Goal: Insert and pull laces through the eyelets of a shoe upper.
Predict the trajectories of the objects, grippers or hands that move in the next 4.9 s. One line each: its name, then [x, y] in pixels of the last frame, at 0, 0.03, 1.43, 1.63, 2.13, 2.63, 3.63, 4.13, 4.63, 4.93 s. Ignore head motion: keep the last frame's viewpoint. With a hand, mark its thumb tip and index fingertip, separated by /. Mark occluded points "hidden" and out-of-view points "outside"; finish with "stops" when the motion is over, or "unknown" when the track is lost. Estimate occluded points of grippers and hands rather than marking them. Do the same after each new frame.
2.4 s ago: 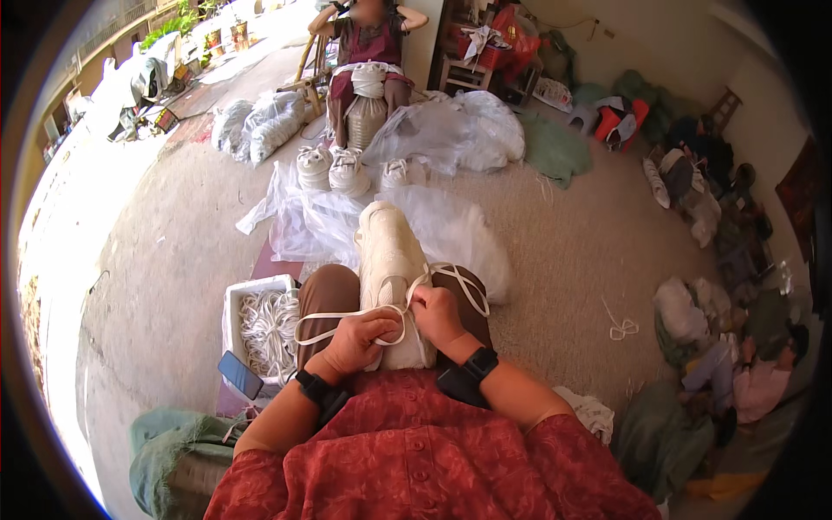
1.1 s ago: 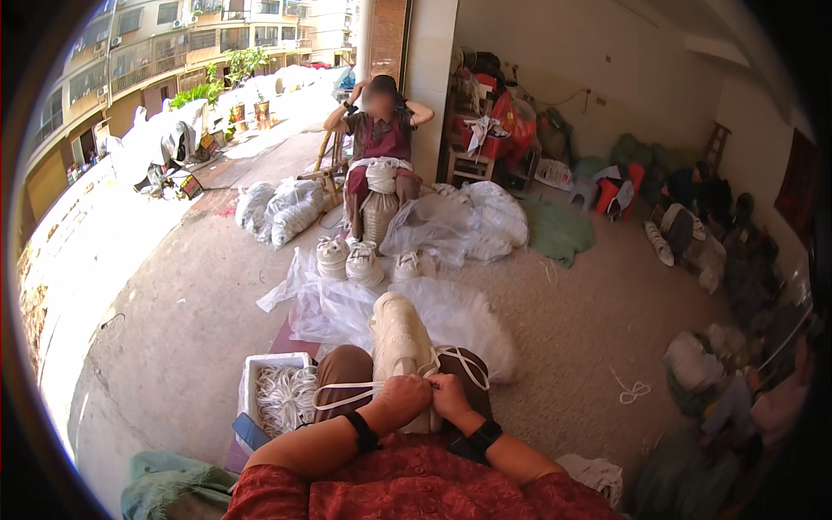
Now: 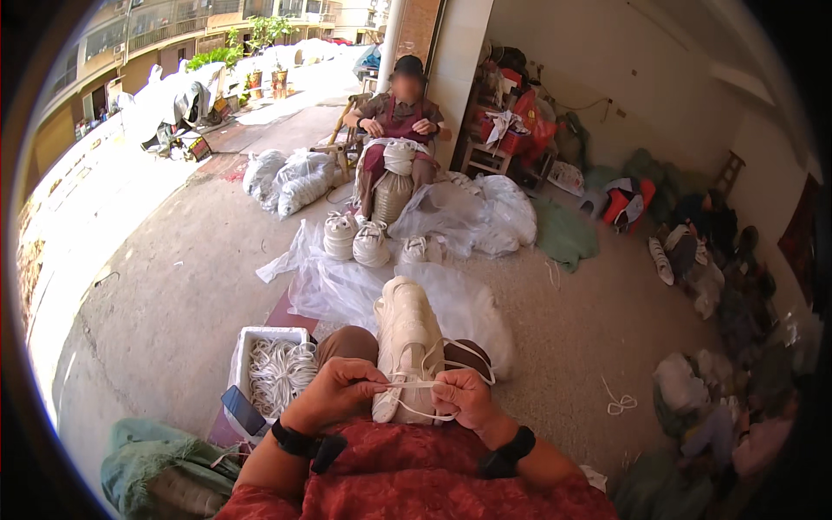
white flat shoelace: [413, 383] [411, 384] [424, 383] [422, 376] [423, 380] [419, 370] [406, 359] [408, 365] [415, 362] [413, 380]
left hand: [388, 390]/[387, 391] [379, 389]/[378, 390] [394, 400]/[388, 406] [387, 390]/[381, 397] [404, 376]/[402, 383] [406, 375]/[399, 375] [407, 377]/[409, 372] [403, 376]/[406, 372] [401, 375]/[404, 372] [409, 378]/[409, 370]
right hand: [433, 387]/[432, 400] [436, 385]/[436, 399] [508, 390]/[527, 383] [540, 396]/[549, 389] [529, 383]/[532, 387] [460, 391]/[460, 386] [415, 374]/[421, 371] [416, 379]/[421, 373] [410, 393]/[413, 389] [422, 436]/[440, 444]

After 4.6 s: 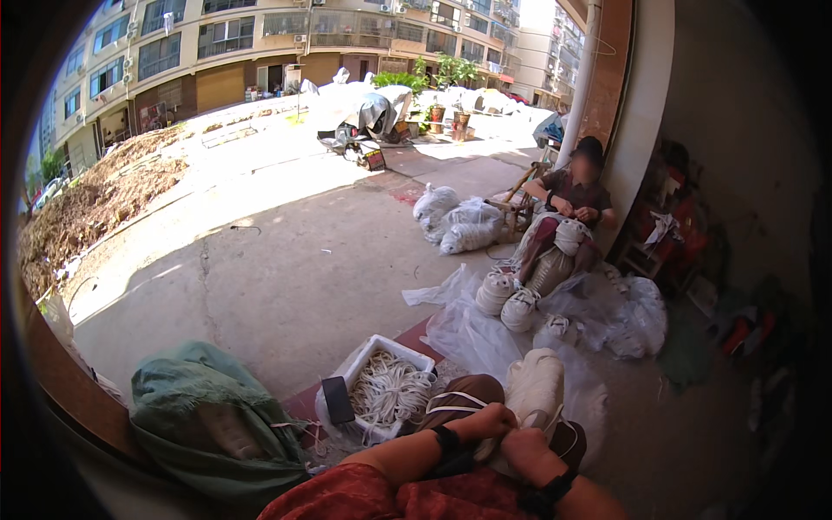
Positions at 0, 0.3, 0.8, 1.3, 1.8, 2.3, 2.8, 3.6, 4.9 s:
white flat shoelace: [528, 424] [530, 436] [546, 445] [551, 442] [548, 442] [547, 427] [558, 426] [706, 411] [504, 457]
left hand: [510, 431]/[514, 429] [521, 434]/[523, 428] [544, 459]/[554, 452] [554, 446]/[561, 439] [551, 441]/[555, 434] [537, 436]/[544, 429] [514, 459]/[522, 453] [509, 415]/[519, 404] [492, 501]/[488, 497]
right hand: [511, 448]/[513, 446] [521, 482]/[529, 494] [577, 441]/[566, 451] [572, 430]/[563, 433] [548, 438]/[538, 437] [535, 441]/[527, 451] [602, 385]/[599, 405] [707, 382]/[682, 364] [553, 451]/[550, 434]

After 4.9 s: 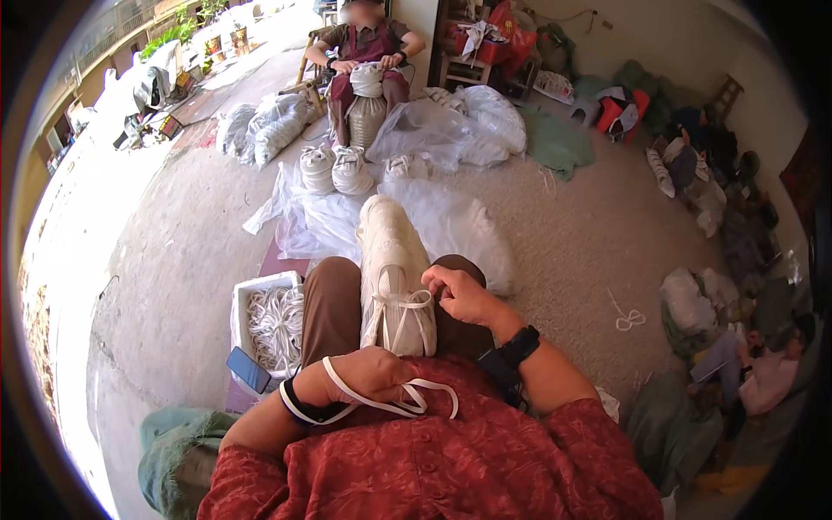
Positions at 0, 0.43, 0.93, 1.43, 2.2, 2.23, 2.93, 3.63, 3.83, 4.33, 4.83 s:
white flat shoelace: [387, 338] [380, 336] [383, 385] [385, 336] [400, 357] [402, 357] [377, 355] [355, 338] [359, 324] [401, 313] [408, 304]
left hand: [405, 395]/[398, 391] [417, 396]/[412, 389] [419, 387]/[412, 383] [417, 385]/[415, 381] [420, 451]/[423, 442] [418, 448]/[420, 438] [329, 449]/[333, 446] [222, 342]/[251, 362] [189, 340]/[205, 366] [285, 353]/[271, 345] [381, 317]/[384, 298]
right hand: [442, 300]/[426, 285] [394, 305]/[394, 294] [378, 291]/[377, 290] [365, 269]/[371, 268] [421, 310]/[418, 309] [426, 319]/[422, 315] [404, 374]/[406, 365] [451, 347]/[459, 344] [501, 322]/[504, 333] [517, 311]/[524, 297] [430, 314]/[428, 301]

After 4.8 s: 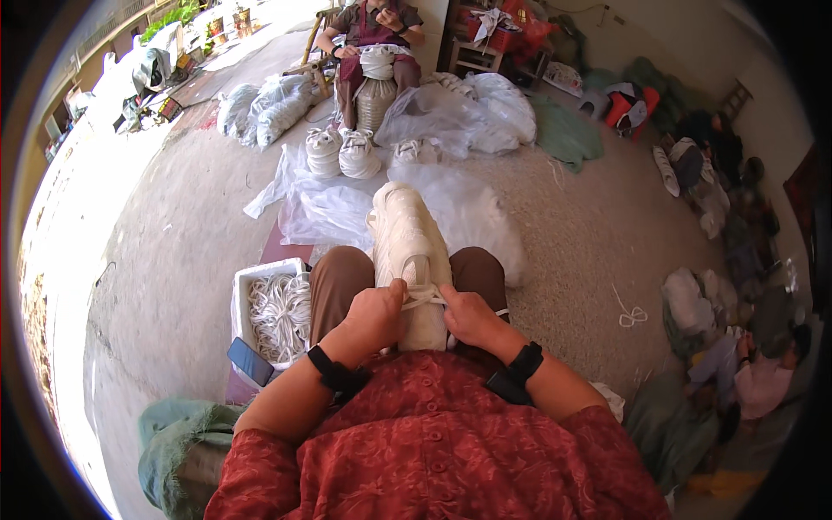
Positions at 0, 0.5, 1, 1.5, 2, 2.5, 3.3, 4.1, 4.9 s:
left hand: [396, 312]/[400, 292] [400, 300]/[401, 301] [378, 313]/[384, 311] [188, 366]/[190, 367] [176, 404]/[177, 411] [358, 332]/[353, 343] [404, 292]/[400, 289] [404, 289]/[400, 292] [393, 289]/[389, 287]
right hand: [446, 309]/[444, 295] [455, 294]/[456, 295] [471, 309]/[468, 307] [630, 332]/[632, 333] [664, 377]/[664, 379] [462, 337]/[476, 345] [429, 301]/[435, 301] [434, 308]/[441, 312] [426, 310]/[434, 311]

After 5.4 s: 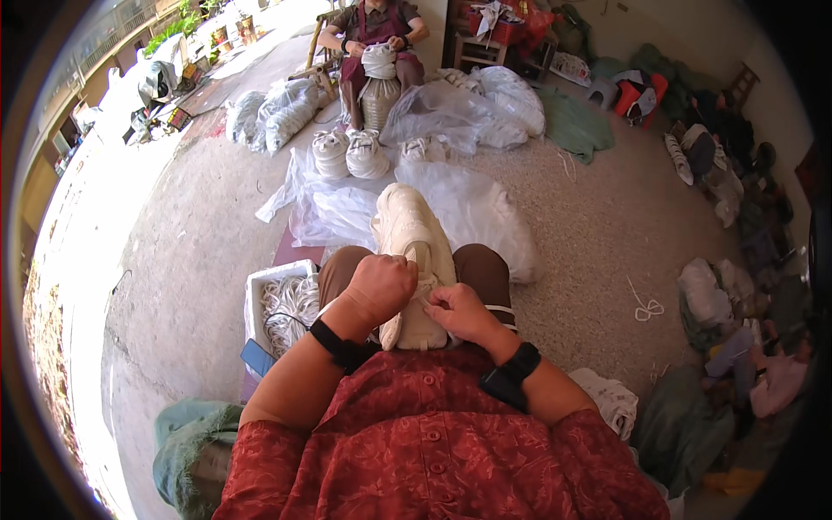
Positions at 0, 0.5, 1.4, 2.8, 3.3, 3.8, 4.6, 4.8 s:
left hand: [407, 276]/[398, 280] [407, 300]/[397, 291] [355, 291]/[356, 280] [258, 354]/[264, 360] [372, 292]/[368, 294] [366, 296]/[365, 297] [373, 294]/[370, 295] [388, 289]/[383, 289]
right hand: [427, 308]/[436, 309] [455, 300]/[462, 305] [480, 317]/[481, 316] [592, 346]/[594, 351] [456, 291]/[462, 287] [449, 280]/[447, 283] [437, 281]/[446, 283] [436, 286]/[449, 287]

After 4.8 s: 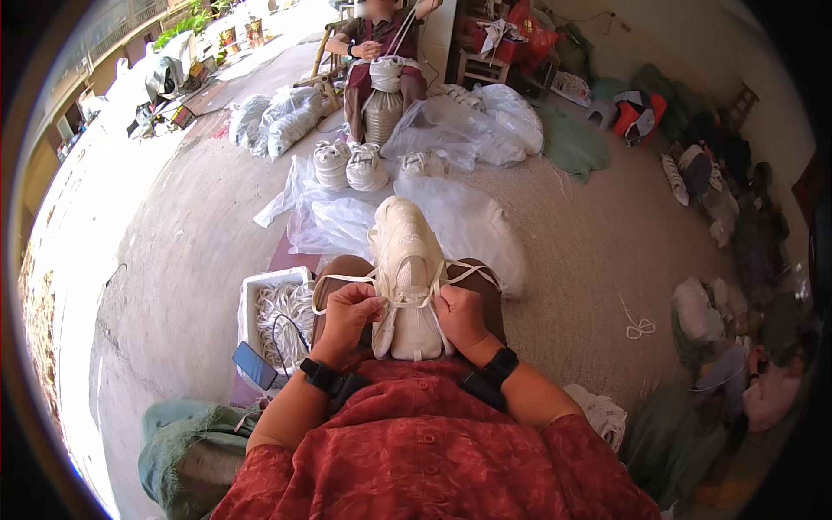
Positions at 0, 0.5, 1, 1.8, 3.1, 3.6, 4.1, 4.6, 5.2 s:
white flat shoelace: [410, 298] [416, 296] [407, 290] [404, 289] [435, 298] [439, 293] [436, 305] [411, 302] [424, 302]
left hand: [383, 299]/[378, 300] [395, 297]/[391, 291] [391, 297]/[387, 293] [402, 312]/[390, 312] [422, 321]/[419, 320] [421, 308]/[418, 312] [416, 322]/[412, 322] [215, 386]/[211, 385] [401, 307]/[400, 301]
right hand: [430, 299]/[442, 300] [444, 302]/[443, 301] [418, 304]/[415, 300] [415, 302]/[410, 297] [458, 332]/[459, 343] [462, 318]/[459, 329] [481, 307]/[482, 317] [575, 350]/[577, 349] [451, 314]/[454, 313]

